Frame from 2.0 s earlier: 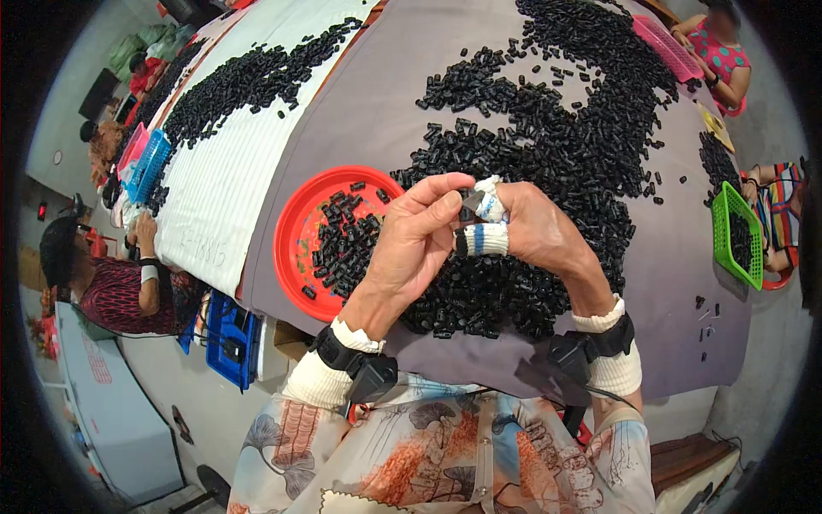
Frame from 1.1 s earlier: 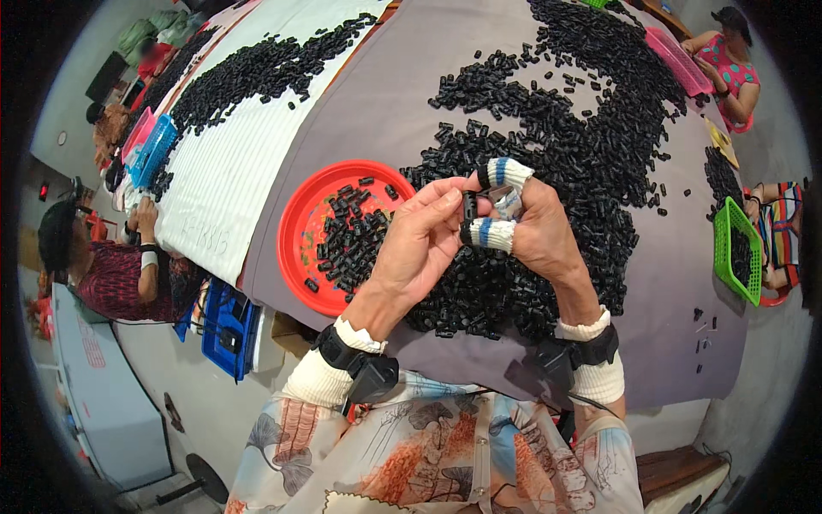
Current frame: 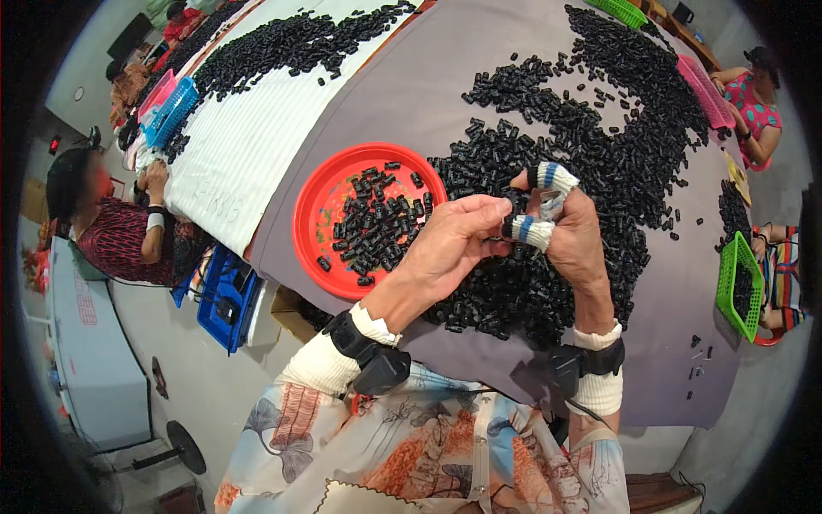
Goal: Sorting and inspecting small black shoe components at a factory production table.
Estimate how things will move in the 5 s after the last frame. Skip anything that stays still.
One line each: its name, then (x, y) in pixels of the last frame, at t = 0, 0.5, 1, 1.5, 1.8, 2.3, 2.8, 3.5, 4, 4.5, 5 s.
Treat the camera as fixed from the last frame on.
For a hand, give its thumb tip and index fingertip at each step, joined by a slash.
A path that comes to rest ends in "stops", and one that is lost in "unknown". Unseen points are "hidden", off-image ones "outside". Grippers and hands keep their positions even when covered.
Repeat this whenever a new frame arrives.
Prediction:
small cloth-wrapped trimming blade: (551, 206) (531, 205) (506, 204) (587, 177) (616, 210) (606, 232) (593, 224) (571, 200) (565, 201) stops
small black plastic shoe component: (507, 221) (493, 219) (475, 210) hidden hidden hidden hidden hidden hidden hidden hidden
small black plastic shoe component: hidden hidden hidden hidden hidden hidden (520, 219) (527, 204) stops
left hand: (496, 205)/(509, 209) (485, 195)/(503, 206) (463, 202)/(483, 198) (365, 193)/(368, 183) (477, 229)/(477, 218) (503, 233)/(502, 217) (513, 210)/(521, 207) (512, 190)/(529, 187) (519, 196)/(531, 184) stops
right hand: (509, 226)/(516, 188) (495, 225)/(501, 188) (475, 226)/(478, 191) (558, 191)/(558, 179) (605, 215)/(593, 224) (593, 248)/(591, 253) (572, 240)/(571, 241) (532, 215)/(536, 202) (528, 213)/(530, 216) (527, 217)/(532, 221) (524, 221)/(528, 221)

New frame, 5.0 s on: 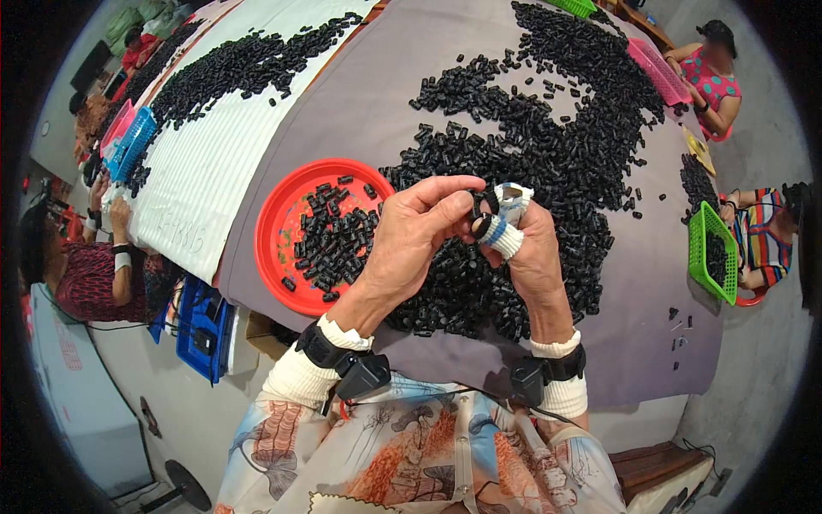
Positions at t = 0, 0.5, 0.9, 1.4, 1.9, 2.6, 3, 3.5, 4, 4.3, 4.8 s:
small cloth-wrapped trimming blade: (511, 199) (512, 202) (516, 202) (499, 195) (479, 199) (484, 186) (483, 190) (478, 192) (526, 174) (542, 181) (560, 200)
small black plastic shoe component: (477, 206) (481, 210) (478, 208) (460, 198) (457, 207) (457, 202) (462, 205) (462, 207) hidden hidden hidden
left hand: (463, 197)/(478, 185) (473, 211)/(482, 192) (468, 203)/(480, 183) (448, 193)/(467, 171) (453, 194)/(470, 179) (447, 195)/(463, 177) (456, 194)/(473, 186) (450, 200)/(466, 190) (330, 207)/(330, 194) (397, 215)/(398, 213) (469, 252)/(470, 239)
right hand: (474, 219)/(479, 218) (477, 221)/(479, 219) (479, 220)/(480, 216) (465, 225)/(475, 213) (455, 234)/(468, 221) (454, 225)/(470, 214) (457, 229)/(471, 216) (455, 231)/(468, 221) (500, 199)/(509, 202) (519, 195)/(531, 212) (541, 216)/(544, 226)

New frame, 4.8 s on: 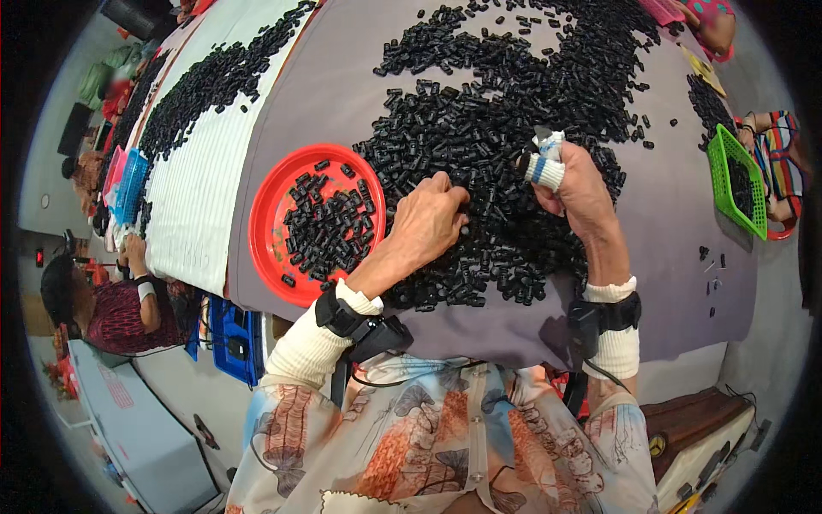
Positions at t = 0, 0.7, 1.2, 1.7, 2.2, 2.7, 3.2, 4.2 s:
small cloth-wrapped trimming blade: (547, 139) (482, 155) (456, 160) (457, 159) (455, 158) (461, 154) (465, 149) (429, 157)
small black plastic shoe component: hidden (436, 178) (411, 164) (422, 163) (416, 176) (417, 177) (415, 169) (403, 171)
left hand: (461, 214)/(460, 199) (430, 184)/(432, 163) (404, 166)/(415, 144) (404, 161)/(419, 144) (404, 166)/(418, 147) (402, 165)/(419, 144) (407, 174)/(420, 142) (384, 163)/(407, 139)
right hand: (529, 161)/(534, 172) (454, 194)/(456, 176) (420, 198)/(426, 171) (427, 194)/(431, 165) (424, 195)/(426, 165) (428, 193)/(430, 162) (426, 189)/(432, 160) (407, 201)/(428, 184)

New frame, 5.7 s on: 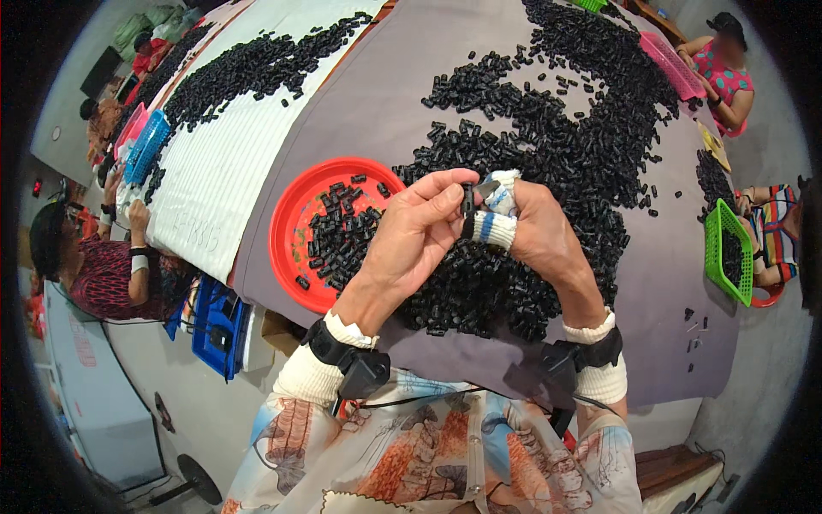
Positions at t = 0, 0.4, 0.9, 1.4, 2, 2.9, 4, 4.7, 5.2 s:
small cloth-wrapped trimming blade: (493, 191) (502, 192) (493, 188) (482, 192) (475, 196) (474, 194) (552, 182) (550, 206) (523, 192)
small black plastic shoe component: (467, 198) (474, 197) (463, 197) (453, 203) (454, 207) (451, 210) hidden hidden hidden
left hand: (453, 188)/(470, 175) (461, 192)/(477, 172) (447, 203)/(467, 172) (434, 191)/(454, 182) (437, 186)/(452, 184) (441, 185)/(460, 183) (406, 218)/(406, 208) (485, 234)/(479, 220) (475, 196)/(478, 184)
right hand: (467, 221)/(479, 215) (467, 222)/(478, 210) (460, 217)/(471, 210) (450, 217)/(459, 217) (446, 229)/(457, 221) (448, 230)/(461, 220) (541, 199)/(538, 206) (543, 226)/(541, 232) (502, 214)/(498, 203)

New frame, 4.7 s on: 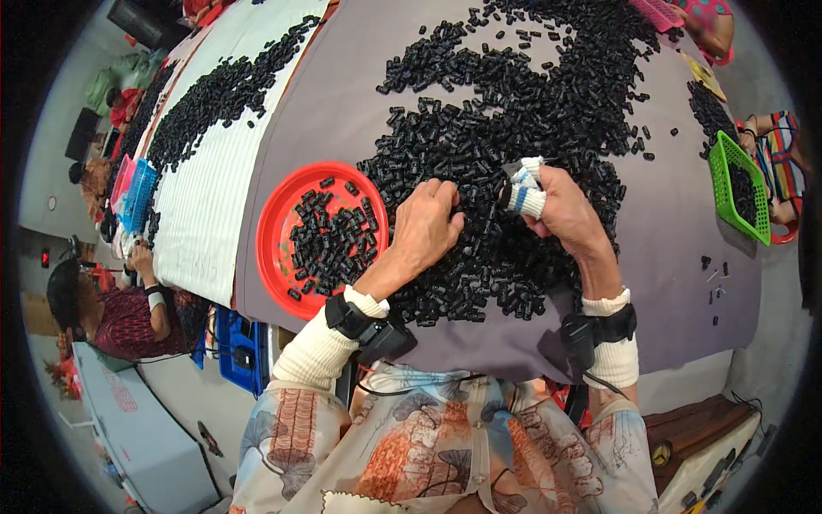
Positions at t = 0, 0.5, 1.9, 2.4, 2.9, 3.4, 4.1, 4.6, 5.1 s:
small cloth-wrapped trimming blade: (518, 171) (477, 163) (462, 161) (457, 149) (458, 156) (443, 179) (437, 183) (436, 188) (436, 180)
small black plastic shoe component: hidden (440, 183) (436, 208) (429, 190) (415, 193) (412, 187) (416, 195) stops
left hand: (460, 213)/(450, 200) (422, 180)/(426, 166) (418, 199)/(429, 193) (405, 187)/(425, 183) (399, 185)/(424, 176) (390, 177)/(412, 164) (398, 181)/(421, 168) (402, 177)/(426, 162) (396, 181)/(418, 165)
right hand: (514, 194)/(514, 201) (457, 192)/(452, 181) (445, 196)/(440, 190) (437, 186)/(441, 175) (429, 194)/(436, 175) (417, 220)/(435, 199) (417, 230)/(437, 208) (418, 218)/(443, 203) (417, 227)/(438, 203)

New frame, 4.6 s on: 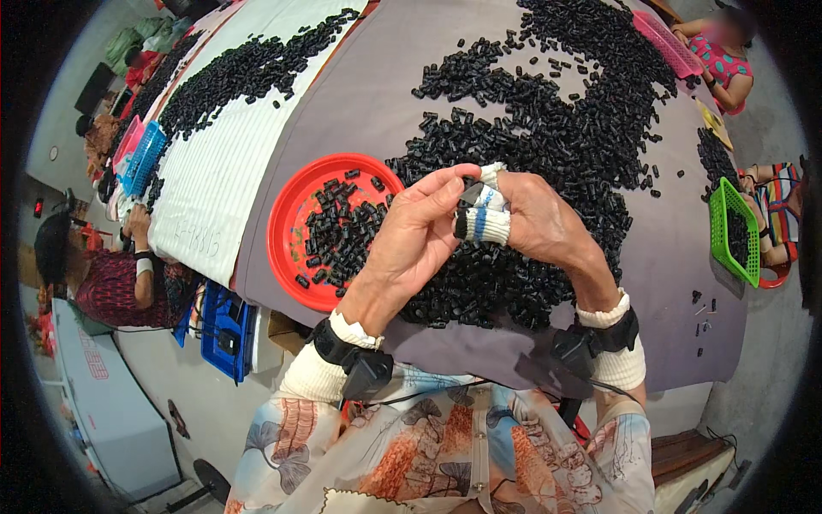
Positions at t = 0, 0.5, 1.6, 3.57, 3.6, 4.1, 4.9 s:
small cloth-wrapped trimming blade: (480, 194) (482, 186) (486, 191) (514, 158) (523, 159) (546, 183) (521, 184)
left hand: (454, 178)/(475, 168) (450, 180)/(471, 169) (455, 185)/(476, 176) (340, 207)/(342, 195) (334, 210)/(332, 197) (473, 247)/(476, 230) (470, 200)/(476, 180)
right hand: (463, 219)/(482, 209) (461, 227)/(478, 208) (461, 235)/(483, 217) (490, 181)/(503, 192) (500, 178)/(512, 190) (529, 198)/(542, 214) (495, 203)/(492, 204)

